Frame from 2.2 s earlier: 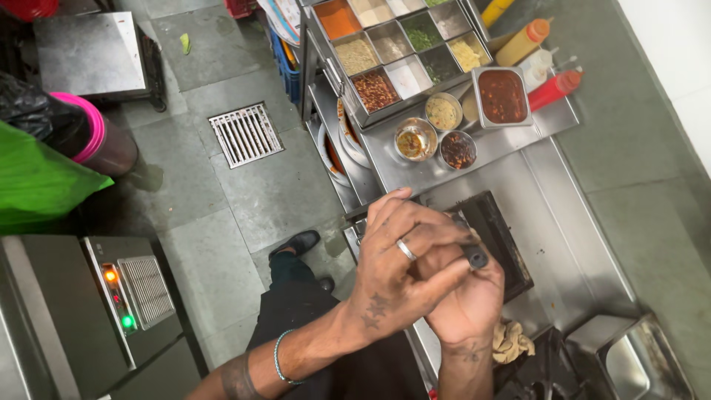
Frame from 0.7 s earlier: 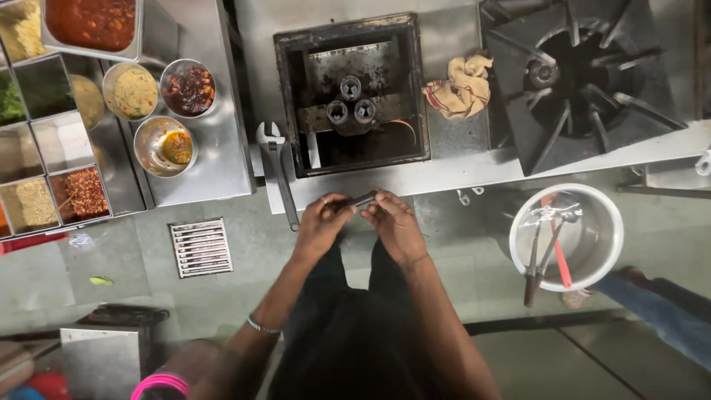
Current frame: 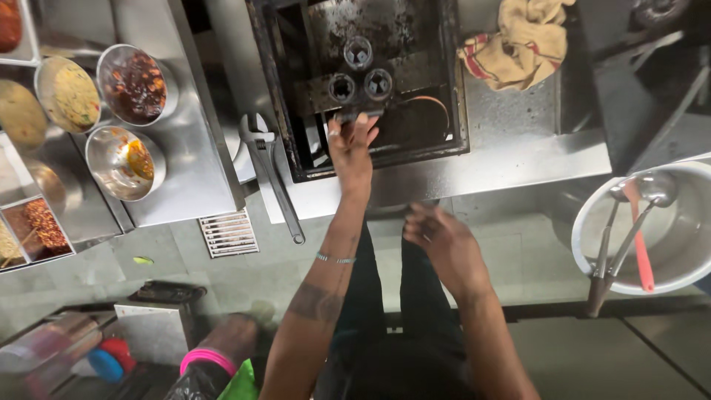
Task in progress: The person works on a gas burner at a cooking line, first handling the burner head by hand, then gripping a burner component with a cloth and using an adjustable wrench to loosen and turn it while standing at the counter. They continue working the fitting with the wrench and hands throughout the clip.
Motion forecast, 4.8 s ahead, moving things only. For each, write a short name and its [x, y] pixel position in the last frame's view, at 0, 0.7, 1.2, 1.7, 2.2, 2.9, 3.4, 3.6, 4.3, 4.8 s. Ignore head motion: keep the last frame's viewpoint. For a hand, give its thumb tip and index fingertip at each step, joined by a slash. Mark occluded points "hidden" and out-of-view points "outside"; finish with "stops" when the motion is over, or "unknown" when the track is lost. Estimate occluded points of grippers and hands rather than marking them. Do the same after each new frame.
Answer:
dark metal burner nozzle tube: [359, 113] [370, 108] stops
left hand: [363, 102]/[358, 97] [386, 90]/[361, 85] [395, 91]/[352, 75] [397, 89]/[352, 72] [398, 88]/[353, 73] [396, 89]/[362, 77] [396, 91]/[356, 79] [395, 90]/[354, 78] [397, 88]/[365, 75] [397, 88]/[364, 74]
right hand: [439, 205]/[413, 203] [451, 236]/[431, 231] [440, 158]/[422, 155] [434, 165]/[438, 155] [440, 156]/[439, 151] [440, 157]/[435, 153] stops

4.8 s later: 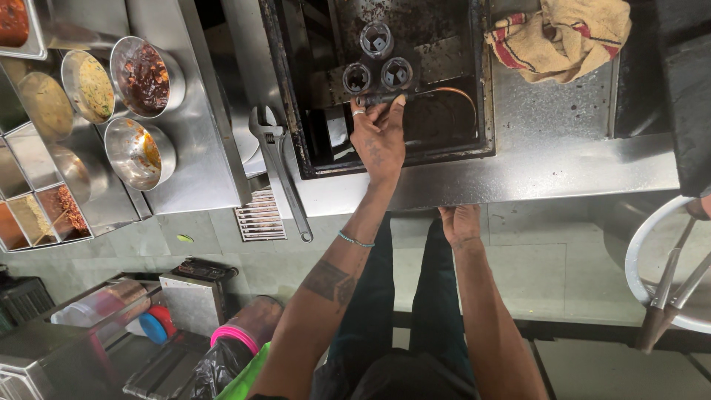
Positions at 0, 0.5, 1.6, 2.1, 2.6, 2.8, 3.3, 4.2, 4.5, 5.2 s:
right hand: [460, 161]/[456, 157] [459, 161]/[454, 158] [459, 163]/[439, 161] [460, 169]/[444, 163] [471, 150]/[454, 144] [456, 154]/[441, 150] [454, 161]/[456, 154] [443, 165]/[453, 154] [458, 167]/[439, 167] [450, 166]/[448, 167]

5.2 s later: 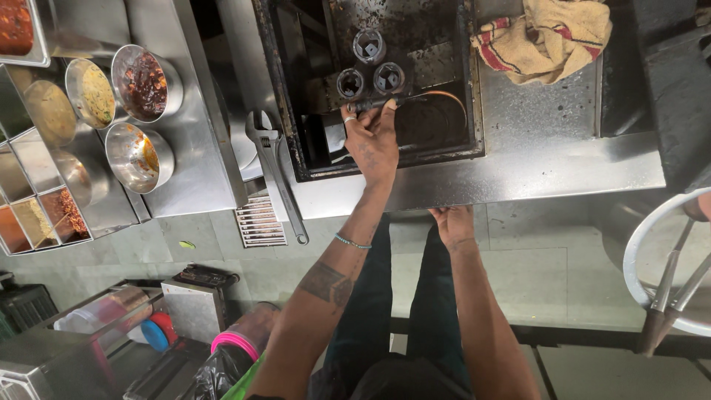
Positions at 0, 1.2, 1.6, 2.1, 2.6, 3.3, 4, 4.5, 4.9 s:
left hand: [394, 80]/[358, 74] [378, 79]/[362, 70] [379, 76]/[366, 68] [382, 76]/[367, 55] [386, 69]/[376, 55] [371, 71]/[362, 63] [379, 67]/[355, 58] [378, 70]/[354, 63] [376, 69]/[363, 64]
right hand: [445, 165]/[442, 166] [443, 168]/[442, 165] [443, 167]/[442, 165] [446, 165]/[442, 163] [448, 161]/[441, 162] [444, 163]/[439, 165] [446, 159]/[444, 161] [452, 155]/[450, 153] [452, 156]/[441, 153]

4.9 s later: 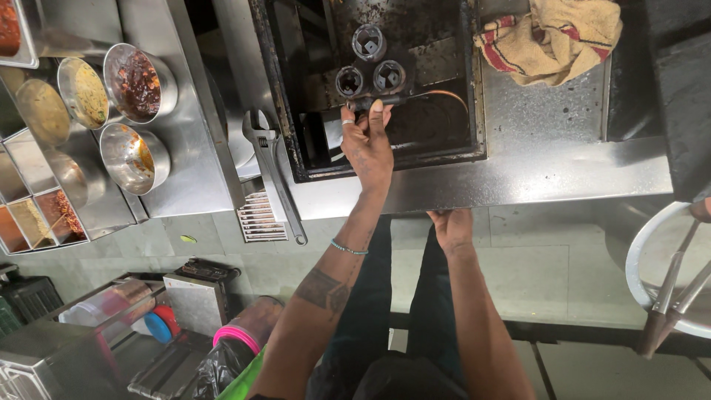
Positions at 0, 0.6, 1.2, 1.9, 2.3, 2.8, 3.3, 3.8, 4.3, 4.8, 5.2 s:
right hand: [455, 160]/[444, 156] [461, 160]/[449, 156] [449, 163]/[447, 161] [451, 167]/[447, 168] [448, 171]/[445, 171] [452, 166]/[447, 169] [441, 170]/[445, 160] [444, 164]/[442, 165] [448, 167]/[445, 160] [464, 161]/[466, 146] [460, 169]/[459, 155]

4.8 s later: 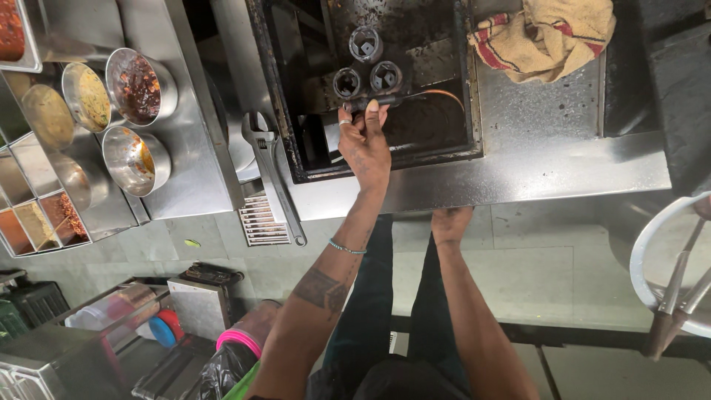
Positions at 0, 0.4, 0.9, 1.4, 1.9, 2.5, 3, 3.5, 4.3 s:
dark metal burner nozzle tube: [370, 103] [370, 103] [370, 105] [369, 104] [369, 105] [368, 105] [369, 105] [369, 106] [339, 147]
left hand: [373, 72]/[354, 64] [374, 69]/[373, 69] [372, 75]/[356, 65] [372, 75]/[354, 67] [372, 75]/[357, 69] [370, 73]/[351, 65] [370, 72]/[354, 64] [371, 74]/[354, 67] [323, 139]/[347, 130]
right hand: [461, 158]/[462, 144] [457, 166]/[456, 153] [443, 164]/[442, 157] [451, 162]/[446, 156] [443, 162]/[449, 156] [446, 166]/[445, 154] [434, 157]/[470, 137] [440, 154]/[430, 161] [468, 219]/[453, 220]

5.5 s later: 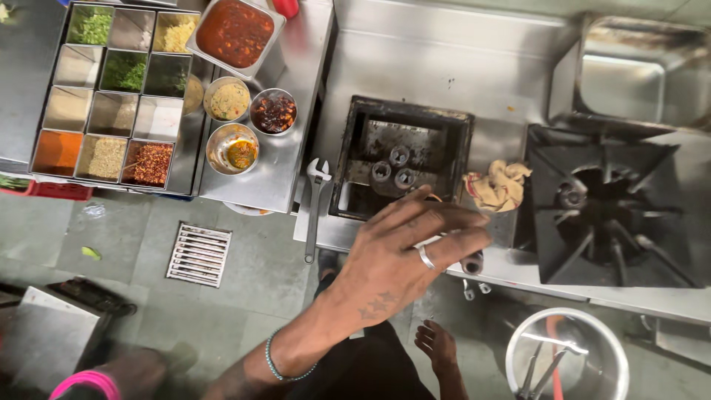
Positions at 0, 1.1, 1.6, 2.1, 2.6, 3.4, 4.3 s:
dark metal burner nozzle tube: [467, 250] [376, 181] [387, 246] [426, 250] [295, 288] [194, 243] [506, 335]
left hand: [453, 253]/[482, 235] [379, 213]/[371, 161] [375, 269]/[396, 211] [402, 298]/[398, 242] [303, 291]/[313, 283] [176, 244]/[217, 237] [487, 236]/[506, 176]
right hand: [428, 312]/[418, 311] [420, 281]/[415, 284] [439, 253]/[430, 246] [455, 262]/[438, 248] [367, 277]/[364, 275] [264, 230]/[267, 225] [512, 337]/[503, 337]

